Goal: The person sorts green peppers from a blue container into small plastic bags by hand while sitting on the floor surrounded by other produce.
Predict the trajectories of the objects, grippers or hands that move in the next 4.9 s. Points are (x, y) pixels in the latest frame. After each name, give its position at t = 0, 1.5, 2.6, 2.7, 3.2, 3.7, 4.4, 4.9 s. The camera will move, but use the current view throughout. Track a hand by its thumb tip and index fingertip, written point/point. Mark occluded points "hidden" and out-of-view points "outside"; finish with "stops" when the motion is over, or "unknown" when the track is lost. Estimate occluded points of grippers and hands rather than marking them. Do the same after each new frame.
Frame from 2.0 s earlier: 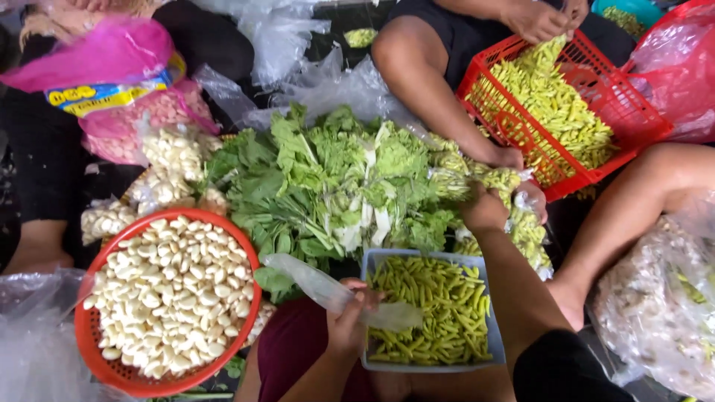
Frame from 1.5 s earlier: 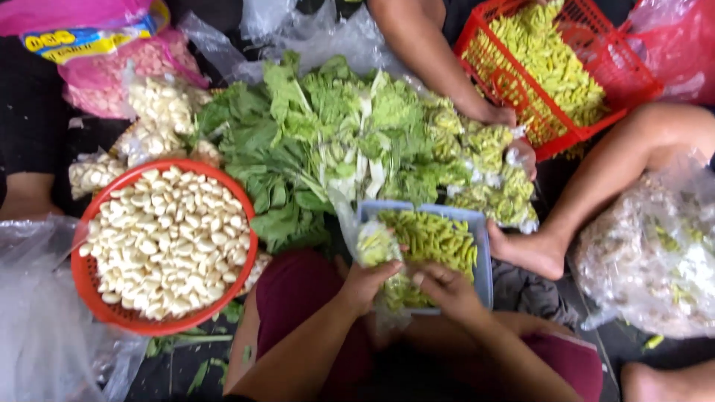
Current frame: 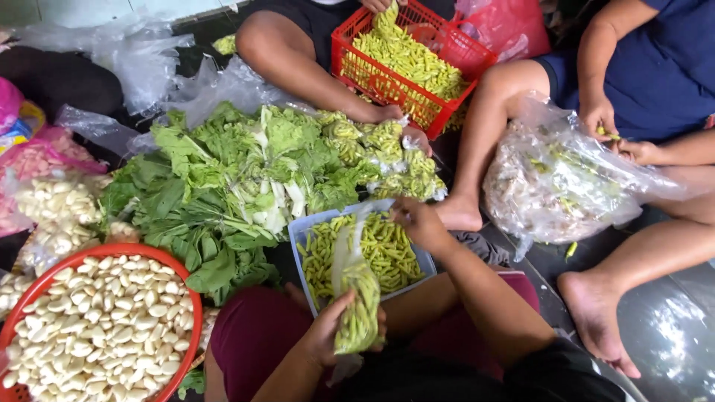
bunch of empty clear plastic bags: (344, 285) (270, 277) (302, 277) (305, 276) (303, 274) (351, 288) (324, 305) (300, 288)
small clear pepper bag: (357, 304) (342, 203) hidden hidden hidden hidden hidden hidden
small clear pepper bag: hidden hidden (414, 163) (411, 162) (392, 171) (364, 336) (339, 280) (380, 204)
left hand: (348, 292)/(375, 298) (291, 265)/(293, 262) (311, 279)/(320, 260) (319, 283)/(326, 262) (330, 281)/(321, 271) (369, 314)/(372, 308) (318, 274)/(332, 273) (312, 271)/(311, 269)
right hand: (393, 220)/(389, 207) (363, 155)/(359, 159) (422, 154)/(418, 146) (415, 154)/(408, 144) (406, 189)/(404, 185) (413, 212)/(407, 214) (354, 280)/(356, 279) (403, 187)/(398, 191)

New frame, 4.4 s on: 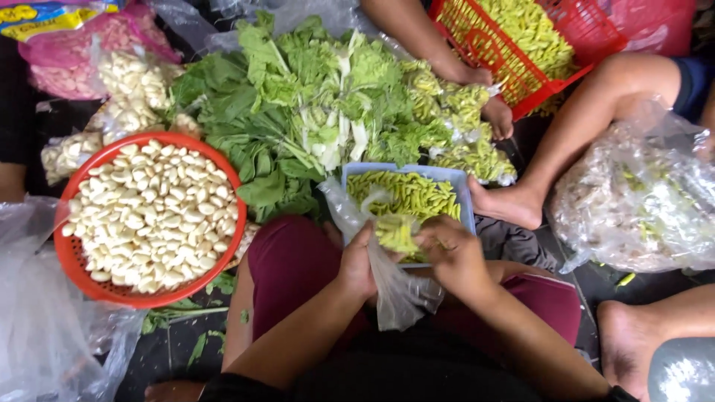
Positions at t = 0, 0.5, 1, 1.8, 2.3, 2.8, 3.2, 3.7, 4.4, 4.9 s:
bunch of empty clear plastic bags: (371, 251) (350, 228) (346, 221) (355, 224) (364, 213) (419, 234) (374, 242) (377, 258) (340, 225) (350, 223)
small clear pepper bag: (397, 232) (478, 168) (470, 160) (403, 253) hidden hidden hidden hidden hidden hidden
small clear pepper bag: hidden hidden hidden hidden (448, 159) (423, 285) (405, 241) (411, 244) (451, 173) (417, 179)
left hand: (373, 220)/(386, 224) (367, 215)/(365, 214) (361, 214)/(362, 206) (367, 215)/(360, 198) (381, 223)/(376, 207) (425, 259)/(426, 247) (381, 217)/(350, 227) (386, 225)/(395, 231) (351, 210)/(356, 204) (363, 221)/(363, 200)
right hand: (417, 237)/(419, 237) (512, 157)/(506, 160) (532, 126)/(529, 121) (447, 161)/(440, 140) (462, 171)/(458, 167) (474, 205)/(483, 209) (446, 252)/(445, 226) (443, 249)/(435, 251) (502, 151)/(496, 150) (457, 148)/(459, 144)

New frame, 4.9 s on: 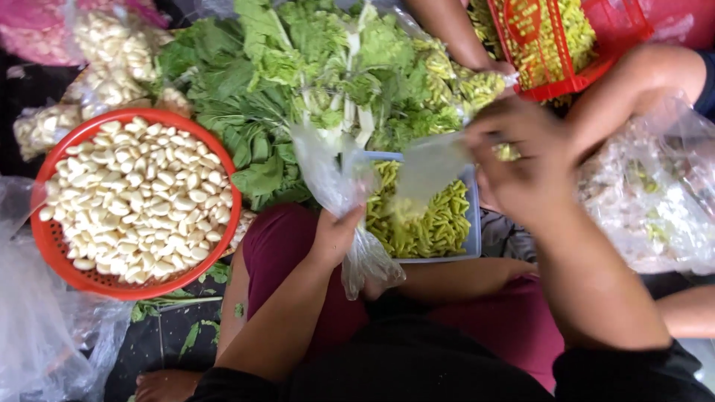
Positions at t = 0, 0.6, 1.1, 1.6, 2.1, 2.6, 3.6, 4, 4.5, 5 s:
bunch of empty clear plastic bags: (346, 212) (342, 209) (350, 210) (384, 219) (364, 230) (338, 207) (333, 204) (340, 213) (337, 205) (348, 206)
small clear pepper bag: hidden (475, 113) (482, 108) (412, 272) (397, 222) (474, 167) (450, 165) (434, 165) (395, 210) hidden
left hand: (360, 211)/(360, 188) (354, 197)/(355, 190) (372, 216)/(363, 201) (411, 249)/(403, 237) (370, 204)/(380, 205) (353, 200)/(356, 192) (350, 200)/(351, 192) (362, 208)/(352, 185) (357, 218)/(346, 194) (364, 206)/(368, 199)
right hand: (470, 142)/(473, 138) (461, 132)/(468, 109) (479, 143)/(476, 141) (502, 182)/(514, 183) (416, 229)/(422, 227) (513, 157)/(511, 155) (536, 111)/(534, 107) (496, 125)/(492, 122) (420, 154)/(415, 151) (480, 153)/(499, 145)

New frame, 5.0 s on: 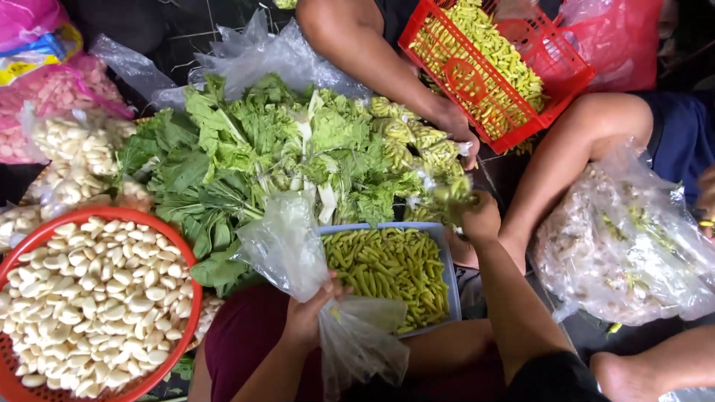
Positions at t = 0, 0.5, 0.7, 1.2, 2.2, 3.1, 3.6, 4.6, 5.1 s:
bunch of empty clear plastic bags: (313, 288) (327, 286) (317, 285) (295, 275) (292, 243) (303, 256) (226, 260) (343, 232) (289, 33)
small clear pepper bag: (454, 201) (348, 276) (338, 275) (325, 264) (389, 259) (357, 300) hidden hidden hidden
left hand: (330, 287)/(334, 278) (343, 282)/(335, 261) (329, 289)/(320, 258) (318, 283)/(302, 255) (317, 263)/(303, 240) (287, 272)/(267, 245) (246, 248)/(221, 242) (369, 293)/(347, 247) (335, 271)/(325, 242)
right hand: (450, 208)/(469, 198) (393, 274)/(383, 263) (376, 302)/(377, 286) (443, 250)/(447, 246) (411, 233)/(416, 237) (343, 252)/(331, 240) (386, 262)/(393, 252) (362, 279)/(366, 255) (329, 47)/outside

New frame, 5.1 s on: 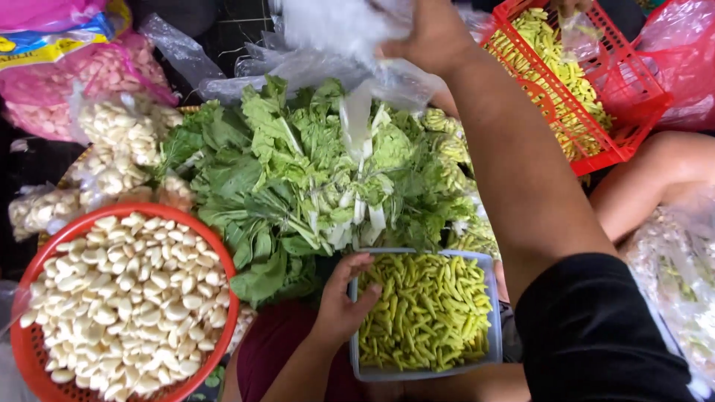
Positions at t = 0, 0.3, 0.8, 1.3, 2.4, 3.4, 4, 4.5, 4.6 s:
bunch of empty clear plastic bags: (352, 28) (352, 59) stops
small clear pepper bag: hidden hidden (435, 174) (404, 304) (415, 359) (463, 338) (440, 332) (459, 322) (432, 368)
blue plastic container of green peppers: (425, 314) (422, 307) (411, 318) (411, 318) (411, 318) (420, 311) (418, 306) (419, 316) (419, 316)
left hand: (376, 289)/(369, 257) (379, 287)/(376, 258) (378, 293)/(375, 259) (414, 334)/(401, 283) (398, 311)/(426, 333) (344, 277)/(348, 266) (349, 280)/(351, 267) (364, 294)/(383, 303) (356, 299)/(412, 342)
right hand: (396, 49)/outside (473, 101)/(478, 91) (440, 211)/(454, 197) (422, 297)/(428, 285) (435, 369)/(428, 369) (544, 314)/(518, 311) (522, 299)/(509, 294) (559, 299)/(554, 294) (507, 369)/(489, 375)

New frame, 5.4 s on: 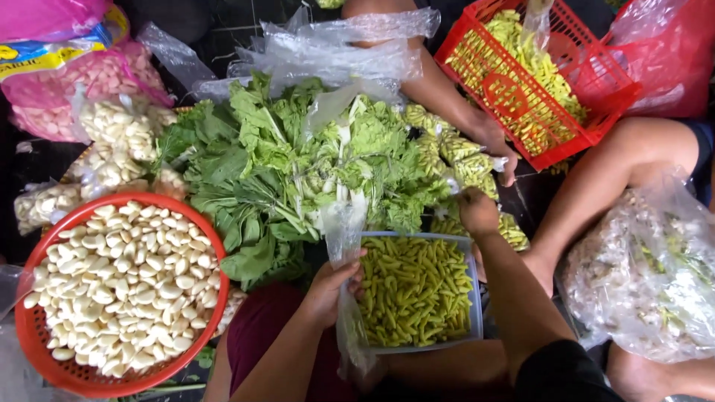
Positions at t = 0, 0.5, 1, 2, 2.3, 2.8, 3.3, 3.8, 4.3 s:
small clear pepper bag: (346, 274) (398, 289) (377, 322) (341, 278) (313, 267) (334, 272) (334, 281) (367, 125) (374, 59)
small clear pepper bag: (456, 212) (415, 326) (405, 352) (432, 292) (433, 285) (418, 280) (369, 296) hidden hidden
left hand: (358, 263)/(365, 252) (428, 321)/(427, 303) (390, 303)/(389, 308) (340, 256)/(340, 249) (311, 249)/(314, 239) (336, 260)/(338, 250) (381, 308)/(368, 282) (354, 273)/(323, 242) (349, 262)/(337, 257)
right hand: (457, 198)/(459, 201) (442, 286)/(436, 292) (465, 296)/(468, 286) (453, 282)/(450, 286) (481, 262)/(477, 267) (481, 241)/(482, 238) (380, 339)/(393, 266) (415, 195)/(418, 182) (408, 131)/(419, 100)

